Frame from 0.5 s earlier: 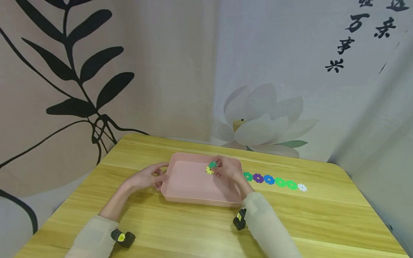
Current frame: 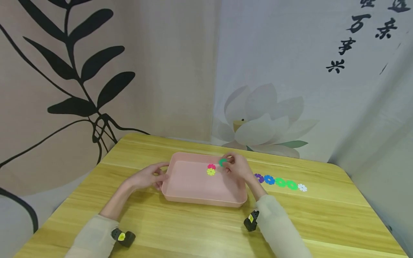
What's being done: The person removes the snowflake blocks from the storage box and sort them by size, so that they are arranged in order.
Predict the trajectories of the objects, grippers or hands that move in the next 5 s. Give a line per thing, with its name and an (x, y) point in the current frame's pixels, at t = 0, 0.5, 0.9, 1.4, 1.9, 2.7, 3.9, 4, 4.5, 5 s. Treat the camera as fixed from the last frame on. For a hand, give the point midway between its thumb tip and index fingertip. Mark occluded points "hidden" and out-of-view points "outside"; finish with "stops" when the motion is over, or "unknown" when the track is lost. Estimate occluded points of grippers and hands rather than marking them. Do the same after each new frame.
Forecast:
dark green snowflake block: (223, 162) (254, 160) (288, 169) (310, 183) (310, 188) stops
yellow snowflake block: (211, 172) (211, 172) (211, 172) (211, 172) (211, 172) (211, 172) (211, 172) (211, 172) (224, 166) (262, 163)
right hand: (219, 161) (251, 159) (285, 167) (308, 183) (310, 187) (267, 164) (208, 171) (208, 172) (222, 164) (260, 161)

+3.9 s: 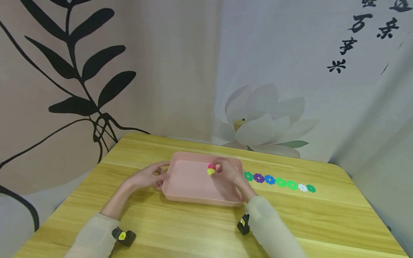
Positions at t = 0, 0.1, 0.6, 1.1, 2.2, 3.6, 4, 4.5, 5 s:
yellow snowflake block: (211, 171) (211, 172) (224, 166) (263, 163) hidden (320, 190) stops
right hand: (208, 171) (209, 172) (222, 164) (261, 161) unknown

